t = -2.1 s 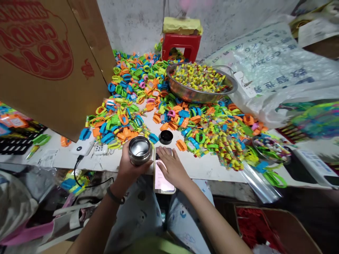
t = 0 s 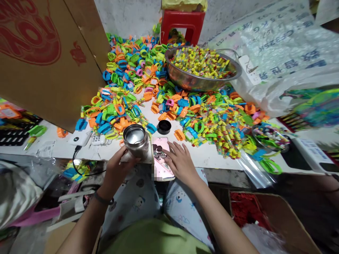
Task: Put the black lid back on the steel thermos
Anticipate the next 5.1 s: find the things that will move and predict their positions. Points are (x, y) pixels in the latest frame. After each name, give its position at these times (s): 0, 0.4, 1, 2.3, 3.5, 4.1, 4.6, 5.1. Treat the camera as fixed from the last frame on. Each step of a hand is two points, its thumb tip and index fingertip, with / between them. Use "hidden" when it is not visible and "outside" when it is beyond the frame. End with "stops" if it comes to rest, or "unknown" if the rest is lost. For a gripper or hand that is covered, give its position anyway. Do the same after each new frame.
smartphone in a cream case: (163, 159) (163, 159) (163, 159) (167, 172) (204, 231) (209, 209) (208, 201) (206, 188)
left hand: (138, 158)/(131, 149) (125, 158)/(127, 158) (107, 155)/(120, 172) (156, 176)/(163, 172) (192, 220)/(188, 228) (189, 218)/(190, 223) (187, 219)/(189, 220) (190, 220)/(189, 220)
right hand: (166, 158)/(163, 151) (174, 155)/(174, 165) (173, 180)/(165, 176) (182, 187)/(172, 178) (219, 196)/(179, 203) (189, 206)/(198, 185) (200, 193)/(207, 181) (198, 183)/(207, 174)

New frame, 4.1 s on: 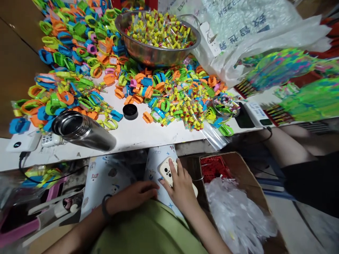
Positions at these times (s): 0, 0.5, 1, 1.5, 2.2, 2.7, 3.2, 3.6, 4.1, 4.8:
smartphone in a cream case: (177, 178) (177, 172) (176, 161) (188, 193) (167, 209) (160, 197) (148, 199) (146, 195) (150, 181) (149, 180)
left hand: (157, 191)/(161, 194) (155, 192)/(160, 192) (158, 192)/(160, 192) (146, 181)/(151, 181) (140, 170)/(150, 169) (136, 166)/(148, 158) (134, 162)/(144, 155) (137, 166)/(148, 165) (141, 185)/(144, 160) (138, 191)/(143, 160)
right hand: (161, 180)/(168, 160) (170, 167)/(177, 155) (168, 159)/(177, 149) (186, 184)/(182, 164) (194, 174)/(147, 176) (189, 173)/(148, 172) (171, 172)/(142, 171) (163, 167)/(143, 167) (161, 161)/(153, 155) (155, 170)/(156, 157)

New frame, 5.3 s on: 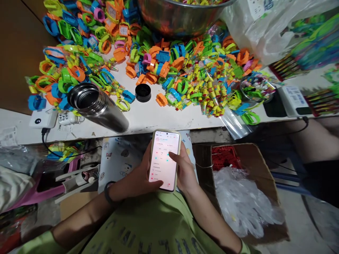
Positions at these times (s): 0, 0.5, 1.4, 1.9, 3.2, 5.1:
smartphone in a cream case: (164, 161) (163, 161) (164, 161) (163, 160) (161, 159) (150, 129)
left hand: (165, 182)/(155, 138) (157, 178)/(156, 140) (157, 181)/(158, 141) (155, 183)/(158, 141) (151, 178)/(155, 140) unknown
right hand: (170, 152)/(172, 138) (169, 149)/(170, 139) (168, 148)/(169, 140) (171, 148)/(169, 138) (165, 148)/(165, 137) (164, 137)/(167, 127)

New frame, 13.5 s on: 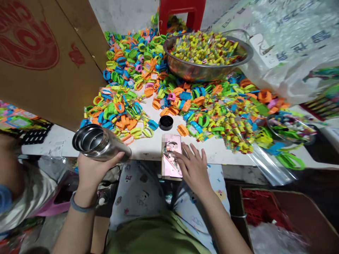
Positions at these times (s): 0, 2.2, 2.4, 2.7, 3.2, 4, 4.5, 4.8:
steel thermos: (102, 144) hidden (85, 160) (107, 149) (125, 140) (135, 137) stops
right hand: (180, 159)/(175, 154) (154, 163)/(154, 161) (168, 133)/(173, 126) (162, 124)/(166, 116) (179, 159)/(177, 149) (178, 159)/(175, 147) (179, 158)/(176, 148) (174, 160)/(171, 146)

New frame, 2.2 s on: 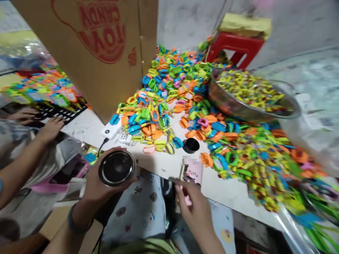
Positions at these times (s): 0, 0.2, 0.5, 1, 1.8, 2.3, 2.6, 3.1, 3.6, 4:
steel thermos: hidden (119, 159) (141, 156) (161, 153) (171, 154) (166, 154) stops
right hand: (179, 187)/(177, 183) (197, 159)/(203, 153) (195, 147)/(199, 141) (203, 192)/(202, 179) (201, 190)/(201, 176) (201, 190)/(201, 177) (195, 189)/(197, 174) (199, 193)/(198, 181) (213, 214)/(199, 216) (196, 194)/(196, 177)

